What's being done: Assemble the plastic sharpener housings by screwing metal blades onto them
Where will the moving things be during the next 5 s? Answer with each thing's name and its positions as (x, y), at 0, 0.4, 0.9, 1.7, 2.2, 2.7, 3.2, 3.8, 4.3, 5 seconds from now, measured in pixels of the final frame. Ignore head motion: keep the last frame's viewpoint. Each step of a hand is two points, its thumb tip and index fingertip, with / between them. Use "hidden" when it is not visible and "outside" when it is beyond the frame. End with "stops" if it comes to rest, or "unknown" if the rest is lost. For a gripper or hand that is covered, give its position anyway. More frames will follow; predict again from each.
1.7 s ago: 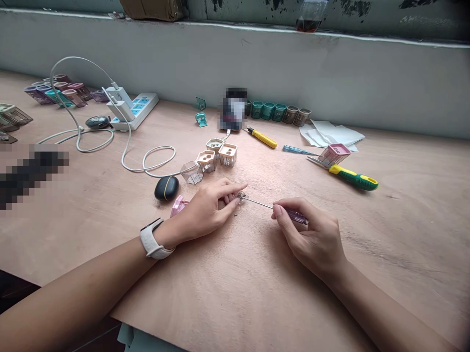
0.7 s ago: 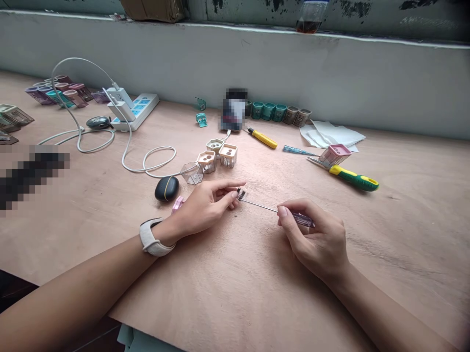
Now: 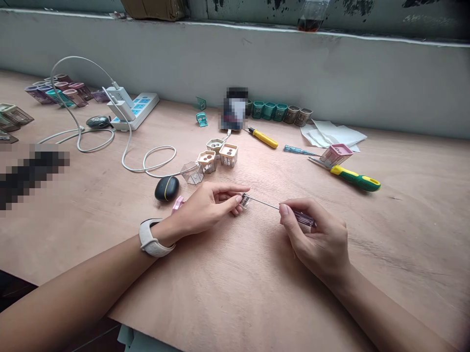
small screwdriver with clear purple and red handle: (292, 213) (292, 213) (293, 215) (288, 219) (286, 218) (282, 228) (290, 220) (294, 216) stops
small clear blade holder with metal blades: (245, 199) (244, 201) (240, 196) (243, 200) (243, 200) (238, 192) (238, 196) (239, 199) stops
left hand: (245, 199)/(252, 189) (244, 202)/(251, 191) (239, 193)/(247, 186) (246, 208)/(251, 192) (245, 205)/(250, 193) (239, 194)/(244, 184) (240, 197)/(244, 187) (235, 195)/(242, 192) (240, 203)/(243, 204) (240, 202)/(243, 202)
right hand: (282, 208)/(282, 211) (282, 209)/(282, 212) (284, 212)/(285, 216) (280, 214)/(279, 218) (278, 215)/(277, 218) (276, 224)/(275, 229) (282, 215)/(284, 223) (284, 210)/(287, 217) stops

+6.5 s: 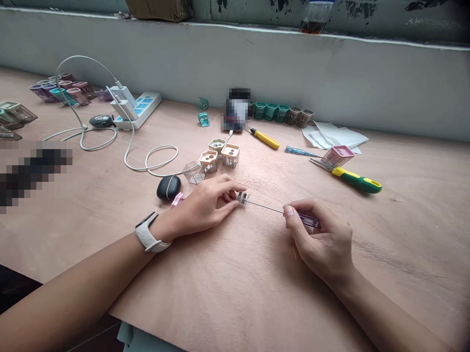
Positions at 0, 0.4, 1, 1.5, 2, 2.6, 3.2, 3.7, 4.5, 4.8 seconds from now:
small screwdriver with clear purple and red handle: (295, 216) (294, 217) (293, 217) (293, 216) (293, 216) (293, 216) (292, 217) (291, 219) (285, 214) (284, 210)
left hand: (239, 201)/(249, 192) (241, 202)/(253, 194) (243, 203)/(253, 193) (246, 207)/(252, 194) (247, 208)/(252, 194) (246, 206)/(252, 194) (245, 204)/(254, 194) (241, 203)/(254, 194) (239, 197)/(250, 187) (239, 197)/(250, 185)
right hand: (286, 211)/(287, 217) (285, 211)/(285, 216) (284, 212)/(284, 216) (284, 210)/(283, 215) (284, 210)/(283, 217) (284, 210)/(284, 216) (284, 211)/(284, 217) (283, 209)/(284, 217) (277, 215)/(278, 212) (278, 211)/(281, 209)

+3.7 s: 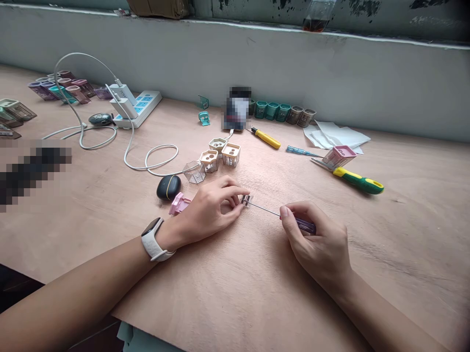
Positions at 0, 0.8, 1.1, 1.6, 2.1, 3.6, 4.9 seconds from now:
small screwdriver with clear purple and red handle: (292, 220) (285, 214) (285, 210) (284, 210) (286, 213) (286, 211) (283, 204)
left hand: (242, 203)/(254, 194) (240, 197)/(250, 187) (239, 197)/(250, 185) (239, 197)/(250, 184) (240, 197)/(250, 185) (241, 199)/(249, 190) (219, 187)/(239, 182)
right hand: (284, 210)/(284, 217) (277, 216)/(279, 213) (278, 212)/(282, 209) (279, 210)/(284, 214) (280, 209)/(285, 222) (279, 214)/(283, 214) (275, 211)/(272, 197)

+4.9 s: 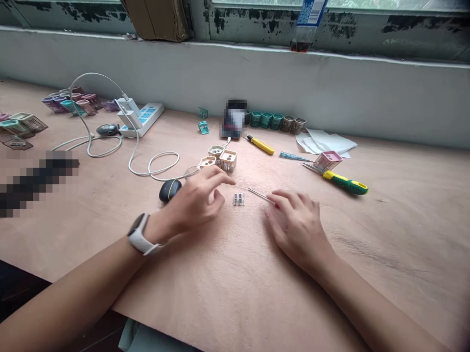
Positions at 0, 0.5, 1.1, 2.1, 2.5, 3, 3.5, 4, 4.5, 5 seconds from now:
small clear blade holder with metal blades: (239, 199) (246, 212) (260, 211) (250, 211) (255, 211) (255, 213) (254, 213) stops
pink sharpener lid: hidden (183, 207) (246, 209) (243, 210) (248, 212) (248, 213) (247, 215) (247, 210) stops
left hand: (217, 189)/(235, 184) (176, 216)/(188, 202) (247, 228)/(260, 198) (242, 221)/(256, 200) (247, 222)/(257, 203) (245, 225)/(259, 202) (245, 225)/(258, 202) (245, 225)/(257, 197) (246, 225)/(258, 202) (246, 226)/(260, 201)
right hand: (268, 210)/(266, 198) (250, 227)/(245, 217) (264, 217)/(259, 209) (254, 218)/(250, 204) (255, 214)/(252, 216) (255, 218)/(254, 222) (254, 216)/(252, 220) (252, 215)/(250, 215) (252, 216)/(252, 218) (254, 216)/(251, 220)

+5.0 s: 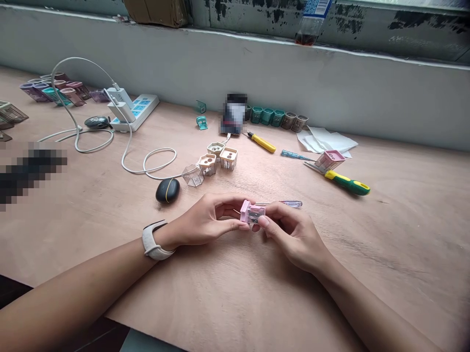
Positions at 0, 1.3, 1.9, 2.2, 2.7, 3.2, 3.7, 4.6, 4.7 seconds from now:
pink sharpener lid: (247, 212) (258, 212) (270, 208) (249, 210) (251, 215) (250, 219) (224, 193) hidden hidden
clear plastic sharpener housing: (192, 175) (196, 176) (247, 215) (249, 221) (246, 222) (249, 227) (224, 202) hidden hidden
green and yellow screwdriver: (343, 182) (343, 182) (343, 182) (343, 182) (343, 182) (343, 182) (343, 182) (385, 165) (400, 168)
left hand: (249, 229)/(264, 204) (204, 180)/(202, 151) (248, 226)/(256, 190) (250, 229)/(258, 189) (249, 229)/(261, 195) (247, 233)/(262, 203) (228, 201)/(236, 179) (216, 186)/(219, 164) (216, 187)/(221, 165)
right hand: (258, 219)/(254, 223) (258, 218)/(257, 206) (269, 223)/(275, 201) (254, 227)/(256, 205) (255, 225)/(251, 209) (255, 227)/(250, 212) (295, 200)/(296, 189) (372, 172)/(392, 161) (390, 172)/(413, 162)

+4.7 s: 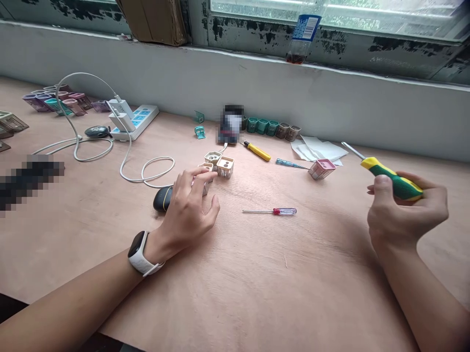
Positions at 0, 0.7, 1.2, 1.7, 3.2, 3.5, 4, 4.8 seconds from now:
green and yellow screwdriver: (386, 177) (360, 196) (368, 183) (321, 192) (283, 220) (278, 214) (278, 217) (282, 218)
pink sharpener with clear body: (322, 169) (322, 169) (322, 169) (248, 196) (230, 219) (228, 218) (229, 219) (236, 225)
left hand: (214, 195)/(218, 174) (218, 198)/(227, 182) (219, 200)/(230, 186) (232, 216)/(242, 193) (239, 234)/(245, 204) (239, 232)/(241, 203) (237, 229)/(243, 201) (237, 229)/(248, 204)
right hand: (377, 180)/(398, 171) (365, 192)/(371, 194) (359, 180)/(374, 181) (319, 186)/(324, 187) (286, 219)/(290, 215) (282, 217)/(283, 210) (281, 213)/(285, 223) (285, 214)/(286, 225)

